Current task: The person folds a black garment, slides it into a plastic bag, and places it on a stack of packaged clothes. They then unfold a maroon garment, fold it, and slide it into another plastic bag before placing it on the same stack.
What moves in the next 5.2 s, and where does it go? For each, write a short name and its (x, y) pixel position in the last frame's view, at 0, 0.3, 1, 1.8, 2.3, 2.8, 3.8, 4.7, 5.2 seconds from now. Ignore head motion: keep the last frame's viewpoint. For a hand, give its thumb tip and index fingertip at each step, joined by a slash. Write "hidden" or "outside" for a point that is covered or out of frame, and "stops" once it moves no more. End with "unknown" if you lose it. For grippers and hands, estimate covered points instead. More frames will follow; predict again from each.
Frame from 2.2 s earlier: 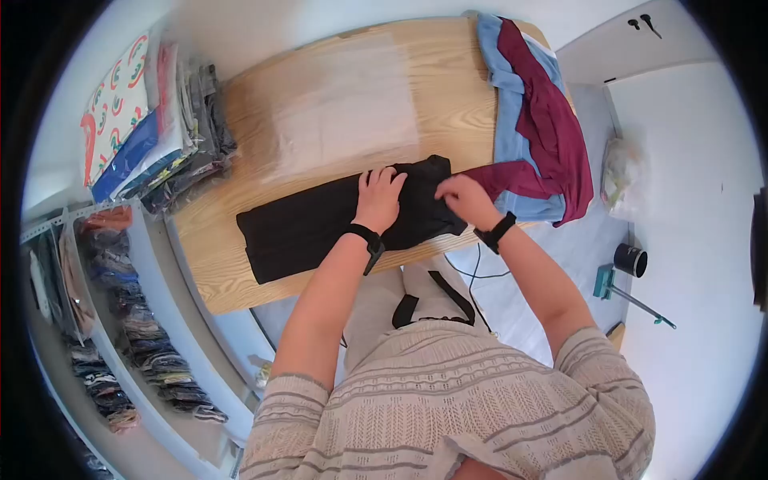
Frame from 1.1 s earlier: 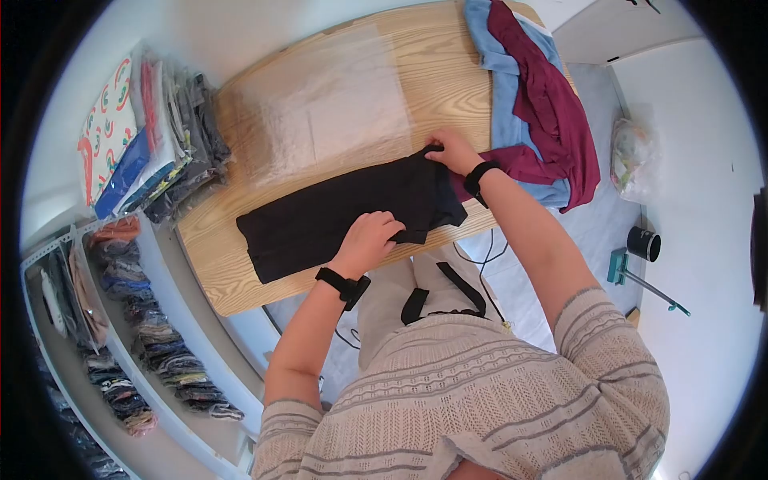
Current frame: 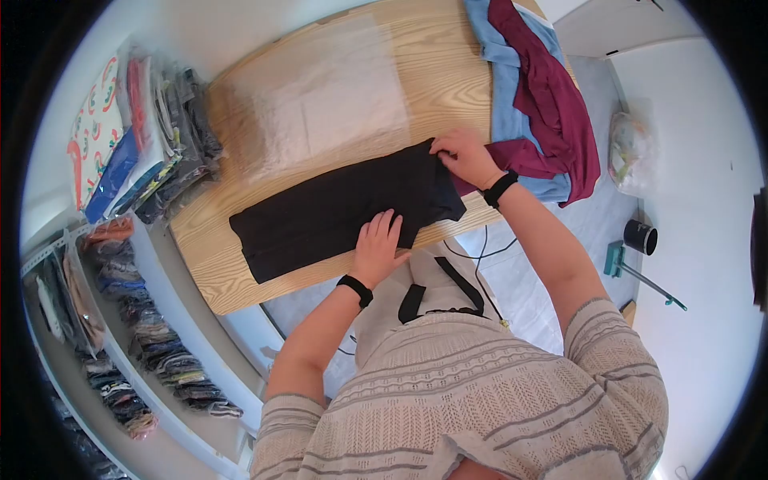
black shirt: (344, 210) (345, 210) (344, 210) (351, 206) (363, 206) (333, 211) (320, 237) (375, 192) (375, 201)
left hand: (409, 249)/(402, 222) (405, 244)/(398, 214) (414, 243)/(402, 227) (336, 185)/(329, 182) (364, 205)/(360, 179) (294, 233)/(276, 218) (253, 286)/(260, 277) (416, 208)/(405, 177) (317, 203)/(309, 197)
right hand: (445, 156)/(434, 151) (442, 166)/(427, 159) (429, 159)/(423, 156) (421, 148)/(422, 142) (420, 147)/(424, 143) (374, 195)/(366, 174) (352, 258)/(335, 235) (453, 183)/(434, 189) (422, 193)/(430, 190)

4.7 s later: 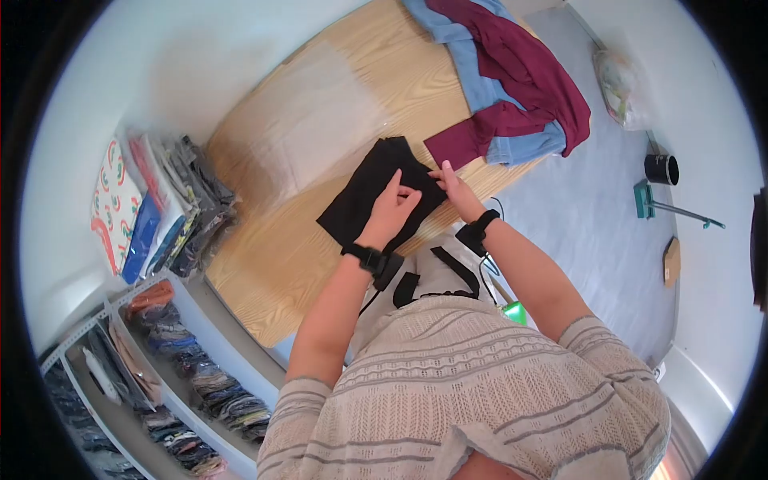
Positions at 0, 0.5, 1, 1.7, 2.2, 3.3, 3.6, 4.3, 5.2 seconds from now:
black shirt: (377, 192) (381, 202) (382, 201) (375, 222) (377, 242) (369, 223) (396, 200) (380, 209) (382, 211)
left hand: (416, 195)/(399, 171) (330, 218)/(322, 215) (341, 216)/(325, 204) (385, 264)/(374, 222) (355, 294)/(364, 266) (336, 255)/(331, 249) (286, 231)/(276, 219) (277, 216)/(272, 201) (271, 210)/(257, 192)
right hand: (445, 163)/(432, 175) (419, 181)/(428, 177) (423, 178)/(432, 169) (393, 235)/(376, 211) (443, 235)/(409, 232) (404, 206)/(412, 202) (437, 172)/(446, 162) (417, 223)/(415, 215) (417, 242)/(414, 238)

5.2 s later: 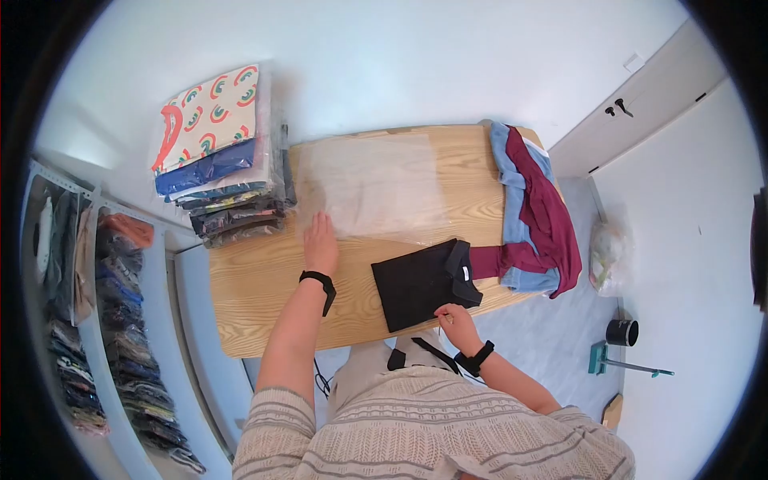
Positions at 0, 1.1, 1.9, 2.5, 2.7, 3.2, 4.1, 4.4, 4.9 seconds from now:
black shirt: (424, 284) (420, 285) (415, 283) (440, 289) (457, 286) (459, 285) (476, 293) (478, 303) (416, 317)
clear plastic bag: (368, 188) (361, 266) (350, 248) (349, 251) (354, 247) (363, 251) stops
left hand: (327, 237)/(324, 215) (350, 329)/(348, 301) (343, 325)/(338, 307) (340, 322)/(339, 309) (346, 320)/(346, 306) (427, 297)/(428, 284) (367, 311)/(375, 295) (345, 324)/(352, 308) (353, 315)/(360, 296)
right hand: (440, 318)/(438, 314) (434, 250)/(434, 249) (443, 277)/(457, 271) (467, 276)/(469, 270) (486, 272)/(487, 270) (489, 277)/(489, 276) (479, 294)/(483, 284) (481, 306)/(485, 295) (424, 328)/(431, 305)

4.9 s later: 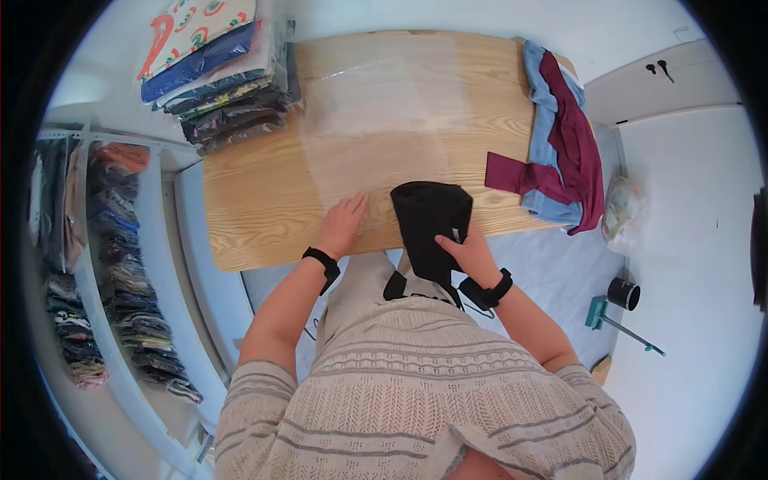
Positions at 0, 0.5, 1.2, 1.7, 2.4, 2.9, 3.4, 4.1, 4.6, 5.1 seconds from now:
black shirt: (430, 226) (403, 232) (410, 162) (421, 152) (416, 150) (393, 153) (396, 155) (392, 160) (381, 141) (371, 131)
clear plastic bag: (370, 146) (373, 143) (390, 121) (402, 133) (396, 137) (376, 150) (381, 149) (383, 160) (377, 157) (374, 164)
left hand: (357, 221)/(366, 198) (361, 201)/(376, 170) (433, 220)/(467, 191) (417, 251)/(455, 227) (393, 246)/(421, 226) (366, 237)/(388, 207) (363, 245)/(380, 219) (407, 261)/(414, 224) (404, 271)/(406, 239) (402, 273)/(406, 241)
right hand: (438, 239)/(447, 214) (414, 236)/(411, 212) (413, 181)/(420, 163) (419, 156)/(430, 145) (414, 148)/(428, 142) (400, 151)/(415, 138) (366, 182)/(361, 158) (422, 182)/(419, 191) (409, 148)/(402, 153) (370, 149)/(367, 161)

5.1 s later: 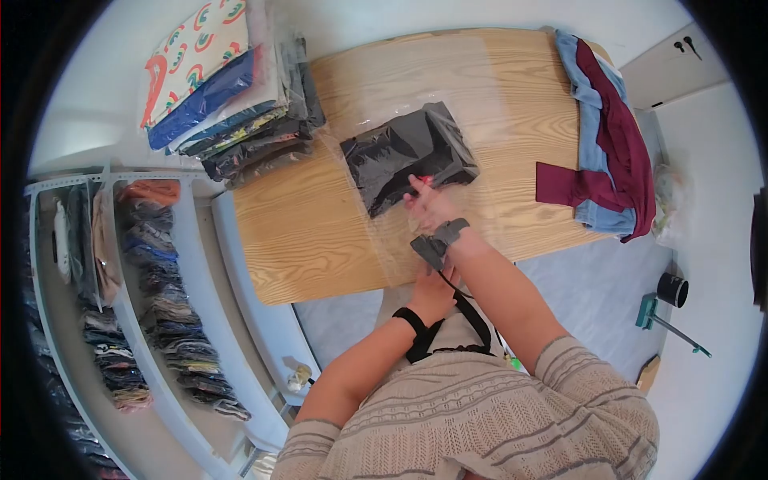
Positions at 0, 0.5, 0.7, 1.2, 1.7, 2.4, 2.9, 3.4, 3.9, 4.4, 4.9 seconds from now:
black shirt: (407, 156) (401, 154) (401, 153) (399, 153) (401, 151) (403, 150) (409, 149) (410, 149) (405, 151) (407, 157) (410, 171)
clear plastic bag: (415, 190) (412, 193) (410, 191) (409, 193) (409, 190) (411, 190) (417, 191) (413, 191) (417, 195) (421, 202) (418, 212)
left hand: (453, 301)/(456, 268) (452, 291)/(457, 275) (452, 292)/(457, 275) (453, 293)/(458, 280) (454, 290)/(459, 272) (453, 292)/(458, 274) (457, 292)/(463, 276) (454, 297)/(461, 278) (447, 312)/(453, 295) (372, 250)/(371, 255) (358, 261)/(359, 270)
right hand: (409, 173)/(407, 185) (420, 169)/(418, 176) (426, 171)/(426, 193) (423, 124)/(430, 110) (428, 115)/(447, 114) (431, 119)/(461, 112) (443, 183)/(461, 157) (410, 199)/(419, 174) (442, 317)/(429, 300) (482, 192)/(481, 201) (488, 201)/(486, 211)

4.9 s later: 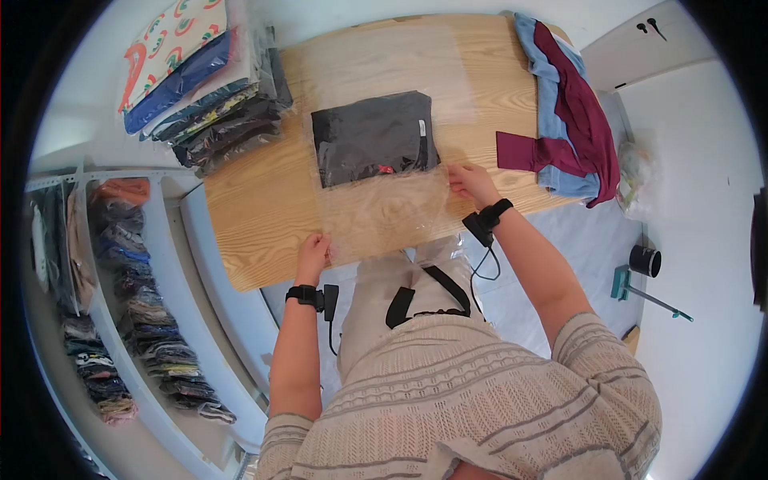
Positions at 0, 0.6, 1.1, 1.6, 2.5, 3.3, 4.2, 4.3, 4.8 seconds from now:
black shirt: (374, 139) (375, 141) (381, 141) (381, 160) stops
clear plastic bag: (384, 182) (383, 184) (389, 186) (392, 198) (389, 194) (385, 173) (383, 167) stops
left hand: (328, 235)/(329, 244) (324, 234)/(327, 240) (322, 233)/(326, 240) (317, 250)/(308, 233) (330, 218)/(336, 226) (326, 202)/(331, 219) (376, 180)/(372, 153) (375, 179)/(373, 152) (378, 177)/(371, 146)
right hand: (451, 168)/(450, 177) (444, 205)/(446, 213) (458, 211)/(459, 214) (479, 222)/(477, 197) (458, 198)/(456, 198) (456, 177)/(458, 188) (454, 176)/(458, 180) (456, 166)/(463, 160) (386, 167)/(382, 141)

